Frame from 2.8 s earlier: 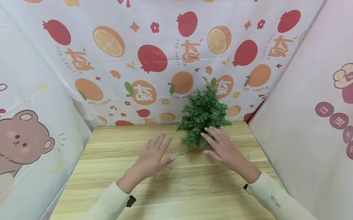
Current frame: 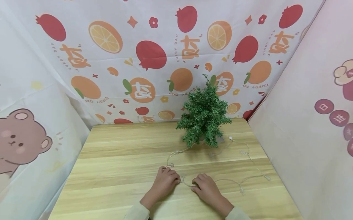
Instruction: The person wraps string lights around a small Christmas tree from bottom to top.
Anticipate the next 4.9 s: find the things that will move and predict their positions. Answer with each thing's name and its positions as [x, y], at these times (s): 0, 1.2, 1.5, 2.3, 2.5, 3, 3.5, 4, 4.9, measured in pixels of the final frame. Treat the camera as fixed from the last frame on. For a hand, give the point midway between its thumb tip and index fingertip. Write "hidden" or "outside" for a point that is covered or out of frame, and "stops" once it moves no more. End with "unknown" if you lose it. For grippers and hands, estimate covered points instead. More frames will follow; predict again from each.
string lights with white ornaments: [222, 180] [212, 164] [214, 162] [219, 157] [219, 154] [216, 145] [216, 141] [221, 138] [235, 138]
left hand: [170, 183] [168, 177] [167, 174] [164, 159] [163, 153] [162, 138] [163, 131] [170, 129] [185, 135]
right hand: [182, 188] [203, 169] [207, 165] [216, 156] [218, 155] [221, 152] [226, 151] [237, 148] [256, 142]

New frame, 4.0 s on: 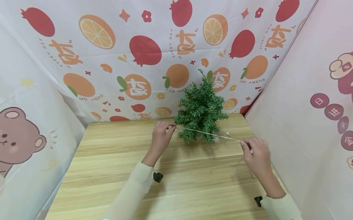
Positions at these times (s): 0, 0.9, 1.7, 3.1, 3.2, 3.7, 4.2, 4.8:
string lights with white ornaments: [215, 135] [228, 133] [234, 133] [249, 139] [249, 140] [252, 127] [251, 123] [253, 118]
left hand: [166, 126] [181, 132] [193, 137] [242, 127] [242, 127] [241, 123] [239, 116] [234, 106]
right hand: [233, 144] [252, 138] [253, 131] [244, 128] [244, 128] [245, 130] [247, 136] [260, 137]

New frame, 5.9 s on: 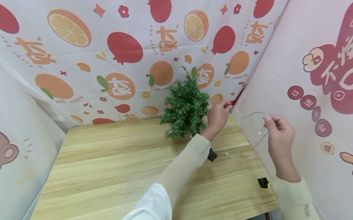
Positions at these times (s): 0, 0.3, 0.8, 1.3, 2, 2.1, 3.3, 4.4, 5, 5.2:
string lights with white ornaments: [239, 120] [240, 118] [241, 113] [250, 112] [240, 102] [239, 99] [232, 83] [217, 87] [206, 87] [200, 87]
left hand: [223, 104] [225, 109] [232, 104] [243, 99] [236, 89] [234, 87] [222, 61] [198, 48] [187, 50] [183, 50]
right hand: [257, 118] [254, 112] [250, 103] [245, 102] [237, 105] [235, 106] [224, 120] [215, 126] [208, 129] [200, 128]

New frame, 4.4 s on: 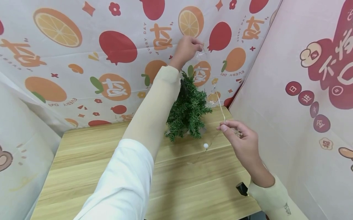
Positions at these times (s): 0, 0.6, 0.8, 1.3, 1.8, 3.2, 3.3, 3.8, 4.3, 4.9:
string lights with white ornaments: [214, 86] [203, 86] [197, 86] [183, 88] [180, 88] [168, 112] [168, 115] [173, 120] [176, 126] [186, 125]
left hand: [194, 45] [182, 47] [178, 48] [169, 53] [164, 57] [150, 83] [149, 85] [149, 90] [150, 99] [153, 106]
right hand: [213, 126] [205, 130] [198, 129] [177, 123] [172, 124] [168, 142] [170, 143] [180, 145] [184, 149] [201, 135]

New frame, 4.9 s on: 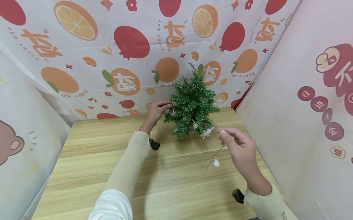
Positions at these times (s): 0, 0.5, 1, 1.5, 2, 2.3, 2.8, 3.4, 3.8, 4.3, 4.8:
string lights with white ornaments: [195, 123] [198, 131] [197, 131] [197, 131] [202, 129] [200, 127] [197, 122] [202, 118] [197, 114] [204, 115] [225, 104]
left hand: [161, 103] [157, 104] [161, 107] [191, 114] [203, 118] [205, 116] [201, 108] [188, 119] [191, 101] [209, 93] [217, 92]
right hand: [211, 134] [207, 131] [205, 128] [204, 127] [207, 123] [208, 120] [211, 117] [203, 124] [206, 124] [222, 131] [237, 137]

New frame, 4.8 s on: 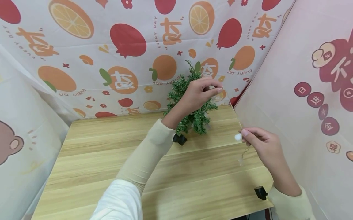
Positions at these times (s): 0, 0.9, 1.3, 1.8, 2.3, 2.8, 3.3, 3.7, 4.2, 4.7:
string lights with white ornaments: [221, 101] [231, 95] [232, 95] [229, 108] [223, 108] [221, 91] [215, 92] [209, 106] [195, 112] [193, 111]
left hand: [213, 90] [216, 93] [217, 97] [227, 92] [230, 95] [221, 78] [213, 66] [205, 60] [190, 52] [177, 52]
right hand: [233, 134] [257, 120] [252, 109] [241, 101] [228, 99] [217, 103] [213, 102] [210, 97] [196, 89] [183, 87]

